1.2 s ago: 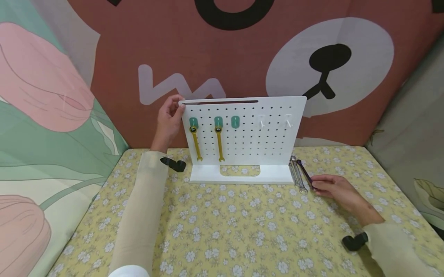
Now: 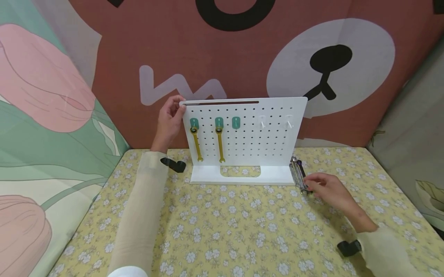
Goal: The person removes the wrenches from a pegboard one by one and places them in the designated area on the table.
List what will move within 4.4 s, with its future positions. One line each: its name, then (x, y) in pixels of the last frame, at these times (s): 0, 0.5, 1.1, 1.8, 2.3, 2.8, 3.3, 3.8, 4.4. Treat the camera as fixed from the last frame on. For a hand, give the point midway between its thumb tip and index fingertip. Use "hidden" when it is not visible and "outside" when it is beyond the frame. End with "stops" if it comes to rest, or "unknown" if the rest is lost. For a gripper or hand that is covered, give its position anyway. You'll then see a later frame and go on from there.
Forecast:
right hand: (307, 180) (273, 181) (237, 160) (226, 153) (221, 160) (222, 165) (225, 168) stops

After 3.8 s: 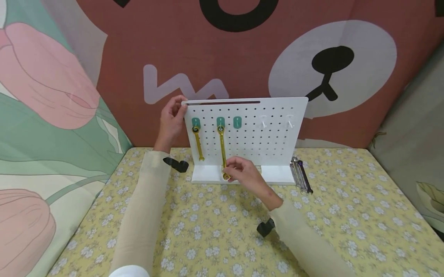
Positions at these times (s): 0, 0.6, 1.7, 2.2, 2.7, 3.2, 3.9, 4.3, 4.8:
larger gold wrench: (223, 152) (223, 153) (223, 149) (232, 163) (255, 181) (285, 189) (317, 182) (316, 180) (311, 177)
right hand: (226, 168) (225, 169) (226, 165) (238, 179) (261, 196) (290, 202) (321, 192) (321, 188) (319, 185)

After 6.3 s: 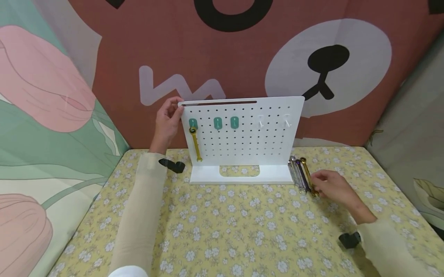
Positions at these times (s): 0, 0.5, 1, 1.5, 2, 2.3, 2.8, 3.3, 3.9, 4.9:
smaller gold wrench: (196, 145) (196, 145) (196, 145) (196, 145) (196, 145) (196, 145) (196, 144) (196, 147) (195, 151) (195, 154)
right hand: (312, 178) (281, 179) (247, 175) (223, 162) (213, 157) (206, 154) (199, 154) (198, 157) (197, 165) (197, 169)

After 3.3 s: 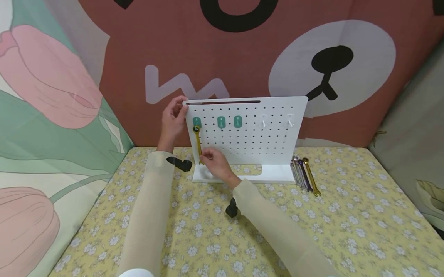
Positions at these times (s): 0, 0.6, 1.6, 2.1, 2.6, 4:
smaller gold wrench: (199, 145) (199, 149) (198, 152) (197, 153) (198, 152) (238, 175)
right hand: (201, 156) (201, 163) (200, 167) (199, 168) (200, 167) (243, 191)

